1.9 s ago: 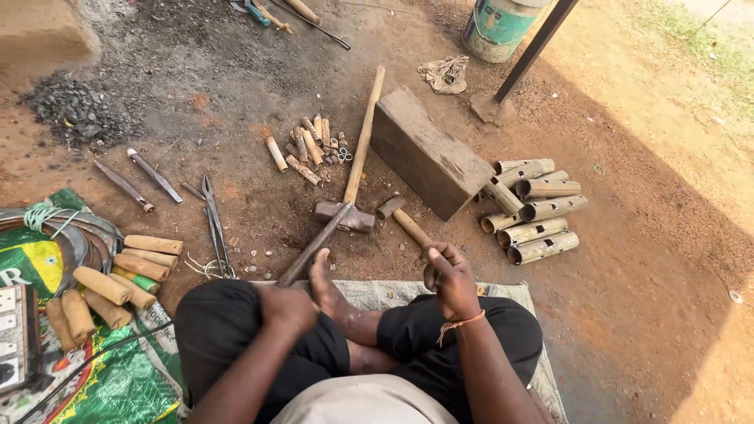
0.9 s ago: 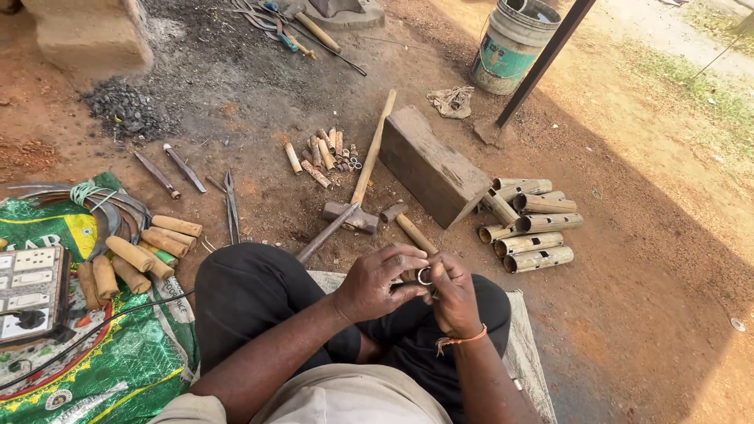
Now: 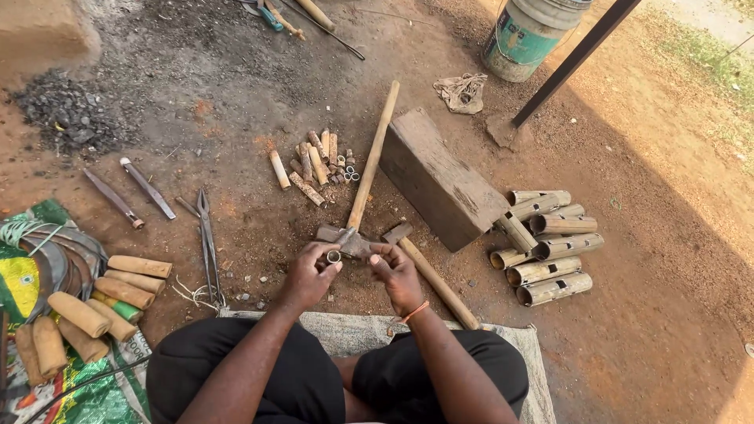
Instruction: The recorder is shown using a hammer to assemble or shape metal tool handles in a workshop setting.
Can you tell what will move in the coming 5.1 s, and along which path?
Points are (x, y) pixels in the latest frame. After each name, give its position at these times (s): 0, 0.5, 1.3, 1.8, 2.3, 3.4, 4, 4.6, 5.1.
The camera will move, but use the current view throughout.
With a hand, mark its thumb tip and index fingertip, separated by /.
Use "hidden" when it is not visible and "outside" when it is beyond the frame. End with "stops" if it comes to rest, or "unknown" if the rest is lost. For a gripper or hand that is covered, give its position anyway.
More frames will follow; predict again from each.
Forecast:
small wooden-handled hammer: (432, 277) (432, 277) (432, 277) (432, 277) (432, 277) (432, 277) (412, 267) (372, 255) (377, 265)
small metal ring: (333, 256) (343, 259) (342, 265) (333, 264) (328, 268) (335, 252) (307, 241) stops
small metal ring: (375, 259) (377, 262) (366, 269) (361, 282) (359, 284) (340, 305) stops
left hand: (341, 266)/(338, 246) (346, 268)/(345, 248) (345, 273)/(342, 254) (338, 270)/(337, 253) (329, 275)/(325, 259) (342, 264)/(342, 248) (312, 245)/(308, 236) stops
right hand: (371, 261)/(369, 250) (373, 269)/(376, 248) (355, 271)/(360, 255) (353, 286)/(352, 270) (351, 290)/(347, 273) (359, 285)/(358, 265) (414, 279)/(422, 268) (354, 255)/(355, 260) (357, 255)/(359, 267)

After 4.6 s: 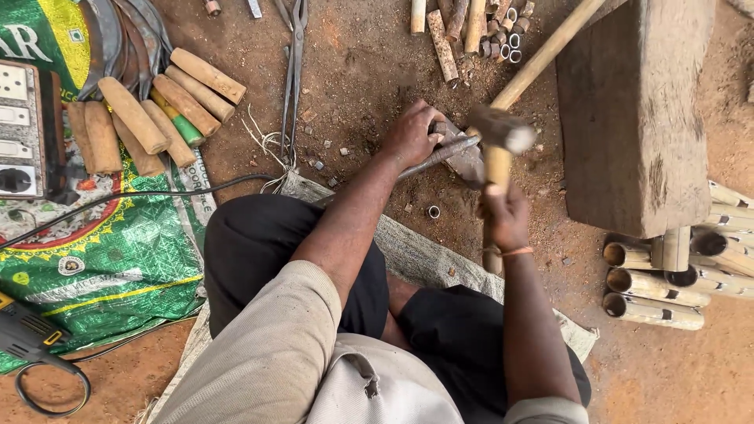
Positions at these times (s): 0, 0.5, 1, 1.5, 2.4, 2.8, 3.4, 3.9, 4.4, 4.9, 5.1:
small wooden-handled hammer: (497, 183) (488, 185) (521, 208) (510, 217) (510, 217) (501, 199) (499, 198) (498, 208) (521, 202) (535, 209) (520, 181)
long tapered metal rod: (409, 171) (409, 171) (409, 171) (409, 171) (329, 207) (325, 201) (380, 162) (417, 141) (392, 167) (408, 159) (411, 158)
small metal ring: (437, 128) (434, 131) (500, 151) (473, 142) hidden hidden hidden hidden (440, 146) (450, 140) (448, 141)
left hand: (440, 139)/(441, 123) (438, 138)/(441, 122) (496, 165)/(504, 136) (483, 157)/(485, 138) (474, 159)/(472, 143) (464, 160)/(461, 145) (447, 150)/(434, 138) (421, 161)/(413, 140) (400, 177)/(387, 176) (417, 171)/(400, 168) (416, 167)/(402, 168)
right hand: (489, 188)/(483, 189) (487, 182)/(478, 194) (521, 211)/(540, 213) (450, 224)/(444, 206) (489, 211)/(495, 196) (494, 213)/(503, 200) (498, 221)/(509, 210) (488, 237)/(523, 223) (514, 211)/(513, 210) (477, 216)/(490, 204) (482, 196)/(487, 200)

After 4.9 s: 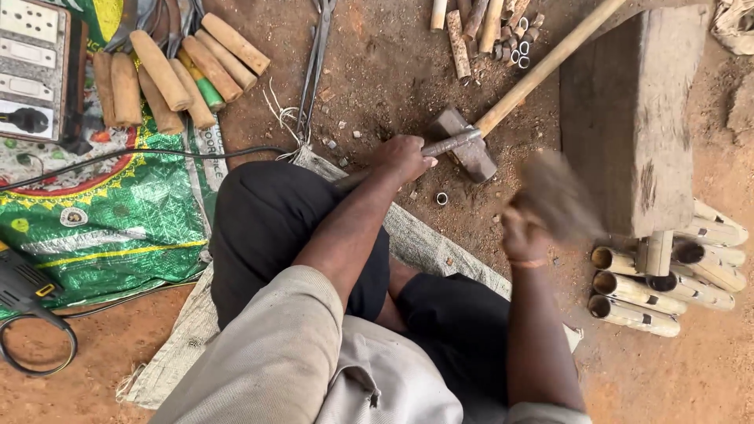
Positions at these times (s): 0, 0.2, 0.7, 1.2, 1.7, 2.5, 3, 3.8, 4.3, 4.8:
small wooden-handled hammer: (536, 212) (519, 187) (495, 191) (487, 187) (513, 194) (556, 194) (551, 209) (494, 186) (486, 192) (505, 201)
long tapered metal rod: (424, 152) (427, 151) (426, 150) (427, 148) (441, 156) (426, 151) stops
left hand: (435, 163)/(417, 159) (434, 159)/(419, 159) (430, 165)/(418, 153) (432, 155)/(420, 160) (445, 170)/(431, 147) (432, 162)/(417, 151) (431, 156)/(420, 158) (436, 155)/(425, 158) (431, 146)/(423, 158) (433, 145)/(417, 147)
right hand: (504, 205)/(514, 195) (499, 191)/(502, 196) (479, 200)/(492, 206) (479, 190)/(488, 195) (499, 202)/(505, 202) (522, 203)/(520, 197) (513, 209)/(510, 202) (483, 195)/(485, 206) (482, 198)/(486, 207) (496, 203)/(506, 217)

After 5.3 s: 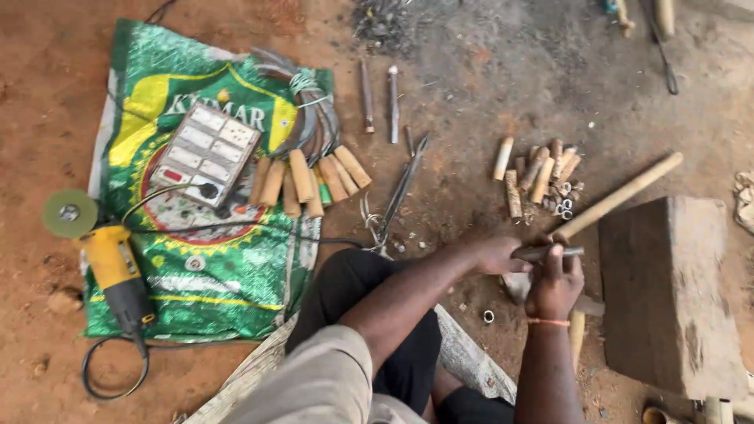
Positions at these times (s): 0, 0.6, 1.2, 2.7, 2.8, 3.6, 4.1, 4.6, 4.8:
long tapered metal rod: (524, 253) (566, 253) (554, 231) (552, 190) (554, 190) (532, 181) (536, 173) stops
small metal ring: hidden hidden (630, 222) hidden hidden (450, 103) stops
short pale rusty pipe piece: hidden hidden hidden (585, 161) (585, 161) (585, 161) (509, 126) (506, 150) (506, 150)
left hand: (528, 273)/(513, 262) (545, 275)/(538, 260) (535, 234)/(532, 220) (540, 207)/(532, 195) (540, 207)/(532, 195) (524, 191)/(517, 183) (527, 182)/(519, 175) stops
right hand: (554, 250)/(554, 241) (668, 238)/(659, 226) (631, 248)/(631, 242) (523, 150)/(534, 141) (540, 177)/(536, 173) (569, 180)/(584, 176) (561, 164)/(584, 158) (565, 182)/(586, 172) (572, 188)/(584, 181)

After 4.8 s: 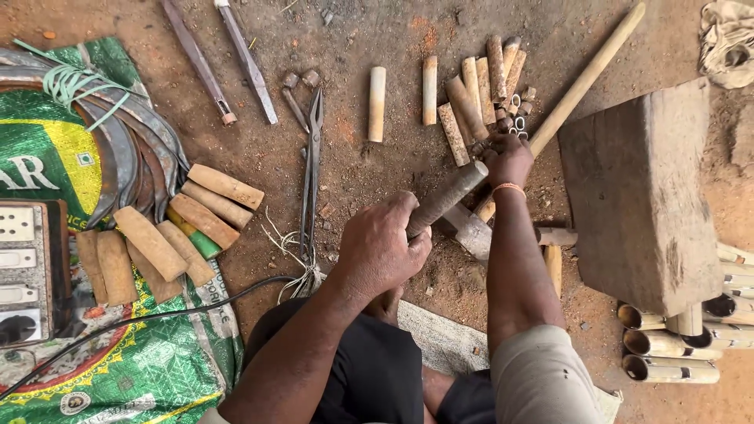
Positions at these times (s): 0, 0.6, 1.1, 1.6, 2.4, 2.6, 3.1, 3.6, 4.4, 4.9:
small wooden-handled hammer: (553, 269) (553, 269) (553, 269) (541, 278) (522, 294) (585, 303) (589, 338) outside outside outside
long tapered metal rod: (428, 211) (453, 232) (453, 240) (447, 249) (422, 266) (426, 261) (437, 262) (435, 258) (444, 280) (442, 277)
short rusty metal ring: (490, 155) (526, 214) (500, 230) (489, 258) (455, 230) (466, 226) (479, 231) (476, 234) (489, 263) hidden
left hand: (422, 230)/(411, 219) (436, 253)/(430, 239) (465, 267)/(456, 232) (459, 288)/(462, 245) (449, 285)/(438, 265) (454, 284)/(446, 258) (456, 288)/(447, 252) (453, 287)/(431, 230) (456, 306)/(446, 255) (455, 303)/(446, 255)
right hand: (483, 153)/(494, 138) (534, 227)/(541, 203) (504, 242)/(507, 212) (496, 272)/(517, 235) (510, 295)/(519, 296) (555, 315)/(566, 304) (597, 371)/(638, 352) outside outside outside

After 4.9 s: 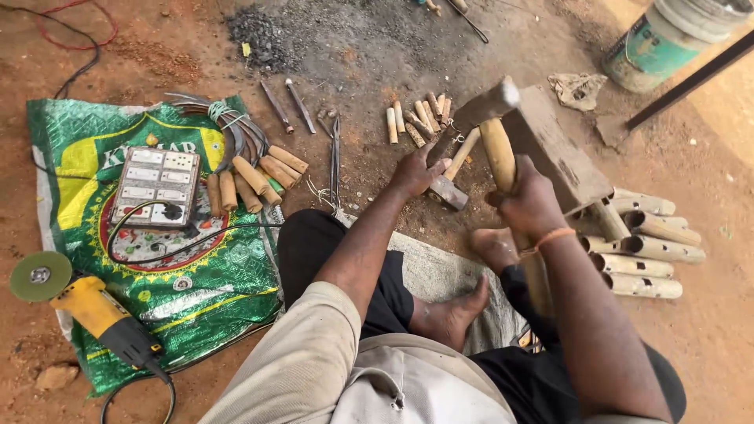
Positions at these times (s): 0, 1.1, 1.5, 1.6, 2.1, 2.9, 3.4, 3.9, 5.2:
small wooden-handled hammer: (507, 179) (660, 236) (607, 141) (592, 124) (494, 135) (509, 148) (501, 156) (497, 158) (556, 121)
long tapered metal rod: (435, 155) (455, 135) (397, 171) (395, 172) (393, 176) (399, 178) (405, 159) (408, 159) (403, 187)
short rusty metal ring: hidden (517, 96) (430, 148) (427, 150) (425, 155) (430, 154) (439, 126) (438, 121) (429, 167)
left hand: (447, 165)/(434, 145) (449, 137)/(447, 135) (389, 176)/(385, 175) (380, 181)/(377, 180) (385, 183)/(381, 181) (394, 181)/(387, 176) (397, 170)/(392, 159) (398, 172)/(393, 161) (407, 187)/(394, 200)
right hand: (498, 195)/(518, 165) (659, 199)/(688, 188) (576, 122)/(596, 104) (579, 92)/(597, 78) (482, 146)/(484, 141) (488, 151)/(500, 139) (487, 160)/(495, 149) (483, 163)/(480, 153) (515, 120)/(522, 112)

